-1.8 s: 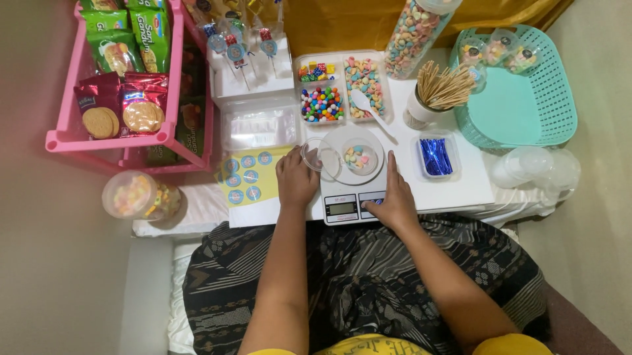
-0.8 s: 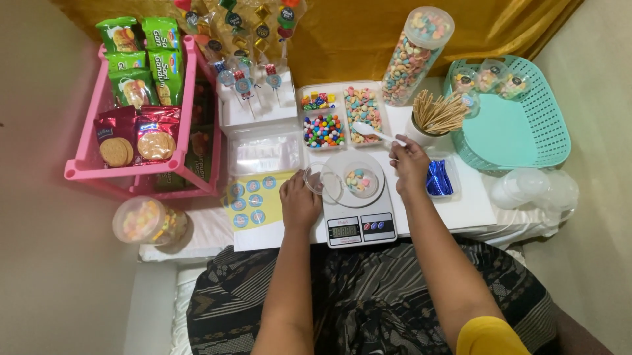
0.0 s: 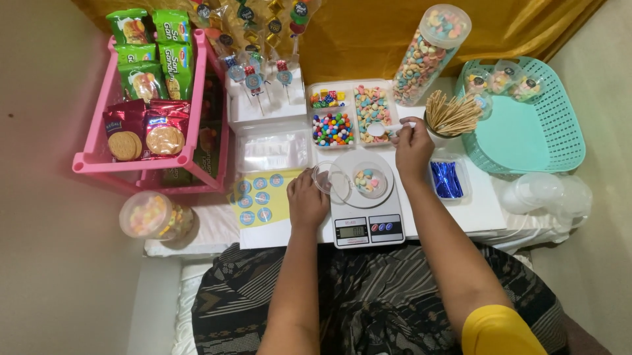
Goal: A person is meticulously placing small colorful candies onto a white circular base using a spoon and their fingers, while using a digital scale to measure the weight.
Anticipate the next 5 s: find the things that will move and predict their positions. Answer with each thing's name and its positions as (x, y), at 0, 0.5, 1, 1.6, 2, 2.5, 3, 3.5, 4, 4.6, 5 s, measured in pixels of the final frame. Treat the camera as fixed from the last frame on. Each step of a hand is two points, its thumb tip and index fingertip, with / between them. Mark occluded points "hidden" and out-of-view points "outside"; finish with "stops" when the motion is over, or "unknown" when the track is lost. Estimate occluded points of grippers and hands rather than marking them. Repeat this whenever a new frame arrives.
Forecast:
white plastic spoon: (387, 128) (388, 128) (386, 128) (383, 129) (382, 131) (396, 141) (400, 179) (404, 169) (397, 130) (391, 134) (401, 148)
right hand: (408, 126)/(401, 123) (415, 130)/(411, 125) (411, 129)/(406, 124) (406, 132)/(404, 125) (408, 134)/(405, 128) (429, 145)/(425, 140) (431, 173)/(424, 172) (440, 170)/(436, 166) (416, 132)/(411, 128) (420, 139)/(417, 135) (437, 152)/(434, 147)

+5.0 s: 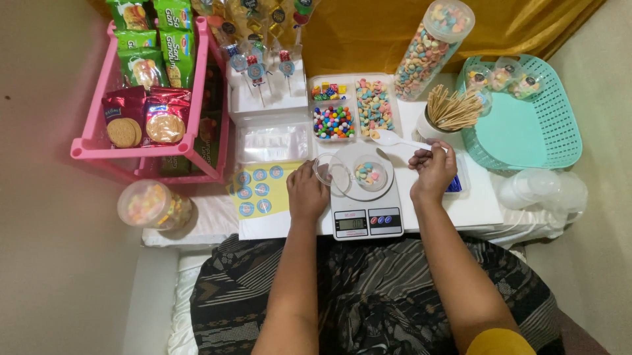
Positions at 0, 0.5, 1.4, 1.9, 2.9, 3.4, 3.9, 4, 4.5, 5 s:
white plastic spoon: (402, 141) (400, 174) (393, 122) (389, 123) (396, 163) (395, 172) (401, 172) (399, 172) (389, 175) (398, 126)
right hand: (437, 146)/(434, 141) (428, 174)/(420, 173) (414, 123)/(408, 119) (416, 130)/(413, 126) (432, 161)/(427, 157) (425, 169)/(418, 166) (430, 168)/(423, 166) (427, 170)/(421, 168) (412, 176)/(402, 175) (425, 128)/(419, 124)

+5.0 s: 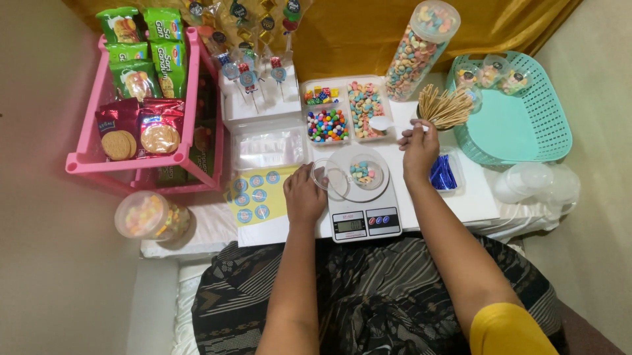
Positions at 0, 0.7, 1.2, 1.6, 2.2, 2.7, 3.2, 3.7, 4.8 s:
white plastic spoon: (393, 124) (379, 117) (393, 133) (398, 165) (396, 172) (392, 175) (384, 178) (383, 176) (383, 117)
left hand: (325, 179)/(321, 170) (327, 176)/(321, 168) (326, 178)/(319, 169) (320, 180)/(320, 170) (324, 181)/(319, 170) (334, 189)/(329, 163) (342, 196)/(328, 164) stops
right hand: (420, 125)/(413, 121) (405, 120)/(400, 116) (427, 137)/(423, 133) (434, 165)/(427, 161) (422, 176)/(414, 174) (419, 179)/(409, 176) (400, 181)/(392, 180) (398, 178)/(389, 176) (395, 120)/(387, 114)

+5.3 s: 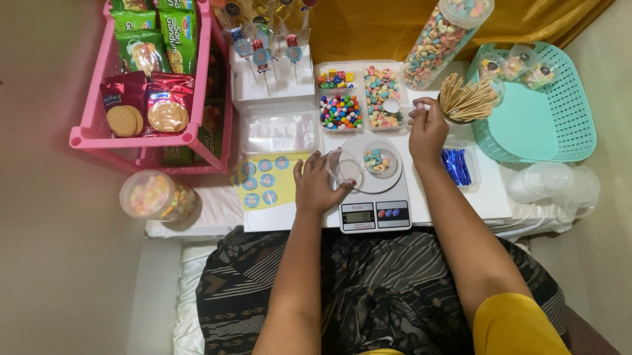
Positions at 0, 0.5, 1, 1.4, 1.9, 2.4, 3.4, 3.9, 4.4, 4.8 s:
white plastic spoon: (403, 107) (398, 111) (402, 115) (416, 136) (415, 163) (418, 128) (397, 107) (398, 113) (406, 120) (410, 149)
right hand: (423, 106)/(415, 103) (427, 115)/(421, 110) (435, 124)/(431, 119) (453, 143)/(449, 138) (433, 171)/(425, 167) (445, 133)/(436, 128) (421, 108)/(414, 103) (425, 115)/(419, 111) (440, 125)/(434, 121) (448, 148)/(441, 145)

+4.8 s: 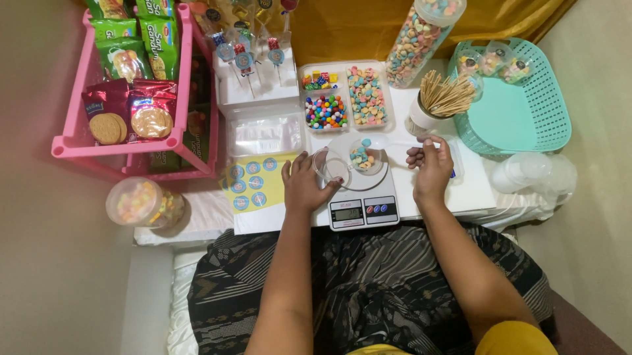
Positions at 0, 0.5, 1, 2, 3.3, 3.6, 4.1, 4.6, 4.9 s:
white plastic spoon: (393, 144) (385, 159) (388, 118) (375, 103) (376, 112) (382, 114) (390, 144) (384, 164) (384, 165)
right hand: (429, 141)/(422, 138) (411, 157)/(402, 157) (407, 120)/(400, 117) (390, 108)/(382, 101) (400, 116)/(396, 111) (410, 120)/(406, 116) (427, 148)/(422, 144) (411, 167)/(404, 165) (411, 170)/(403, 167)

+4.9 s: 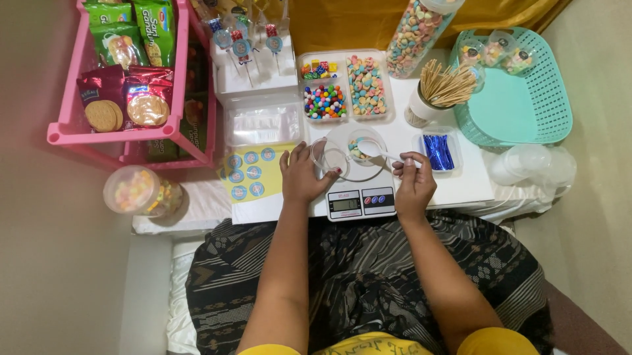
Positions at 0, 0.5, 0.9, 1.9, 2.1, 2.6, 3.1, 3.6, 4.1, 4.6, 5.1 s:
white plastic spoon: (383, 154) (377, 152) (378, 152) (396, 110) (392, 104) (395, 102) (394, 104) (391, 102) (385, 100) (392, 105) (391, 114)
right hand: (411, 159)/(402, 156) (400, 157)/(392, 156) (400, 158)/(391, 154) (413, 115)/(407, 109) (404, 105)/(399, 103) (417, 106)/(412, 102) (416, 108)/(414, 104) (412, 107)/(409, 104) (398, 106)/(393, 102) (419, 117)/(415, 111) (421, 126)/(420, 120)

